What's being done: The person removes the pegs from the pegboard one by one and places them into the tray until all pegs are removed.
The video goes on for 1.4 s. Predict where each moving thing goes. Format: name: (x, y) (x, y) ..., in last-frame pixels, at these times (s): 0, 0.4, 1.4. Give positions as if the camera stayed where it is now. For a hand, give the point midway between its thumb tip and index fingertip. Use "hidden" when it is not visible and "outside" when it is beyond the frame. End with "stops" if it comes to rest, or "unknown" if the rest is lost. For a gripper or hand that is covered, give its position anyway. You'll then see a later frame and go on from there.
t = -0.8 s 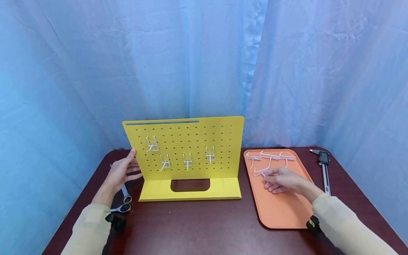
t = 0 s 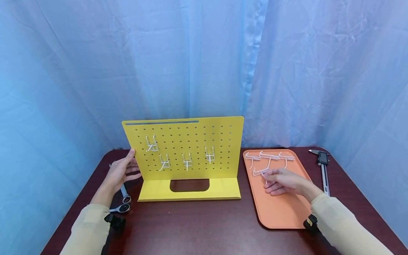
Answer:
right hand: (265, 176) (270, 178) (207, 143)

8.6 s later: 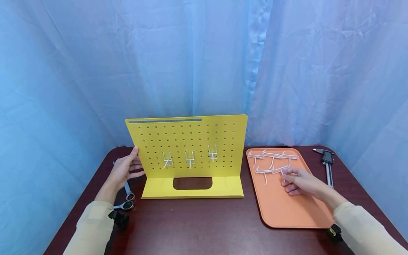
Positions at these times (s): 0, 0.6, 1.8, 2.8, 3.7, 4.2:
white pegboard hook: (213, 153) (213, 153) (213, 153) (213, 153) (212, 153) (223, 149)
right hand: (283, 175) (285, 170) (220, 157) (211, 157) (213, 157) (222, 154)

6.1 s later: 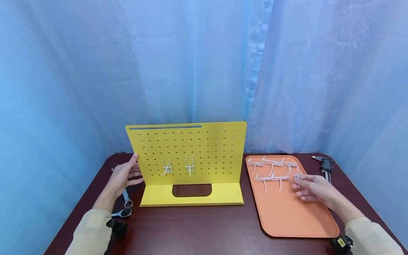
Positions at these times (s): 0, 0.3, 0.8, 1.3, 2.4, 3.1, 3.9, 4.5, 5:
right hand: (294, 178) (293, 182) (293, 181) (294, 180) (297, 177) (232, 167) (193, 171) (190, 169) (190, 169)

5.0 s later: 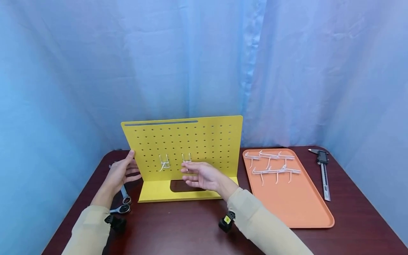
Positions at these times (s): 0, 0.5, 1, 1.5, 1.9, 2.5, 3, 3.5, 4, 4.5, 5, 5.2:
white pegboard hook: (187, 161) (187, 161) (186, 161) (188, 164) (199, 162) (234, 160) (250, 162) (272, 170) (275, 182) (271, 185) stops
right hand: (187, 164) (187, 165) (186, 165) (189, 169) (202, 169) (236, 167) (252, 169) (272, 175) (275, 188) stops

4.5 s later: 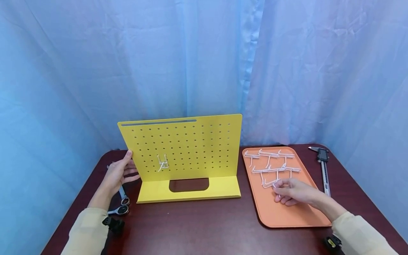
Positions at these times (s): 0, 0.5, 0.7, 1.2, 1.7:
right hand: (275, 189) (273, 189) (274, 186) (277, 174) (247, 155)

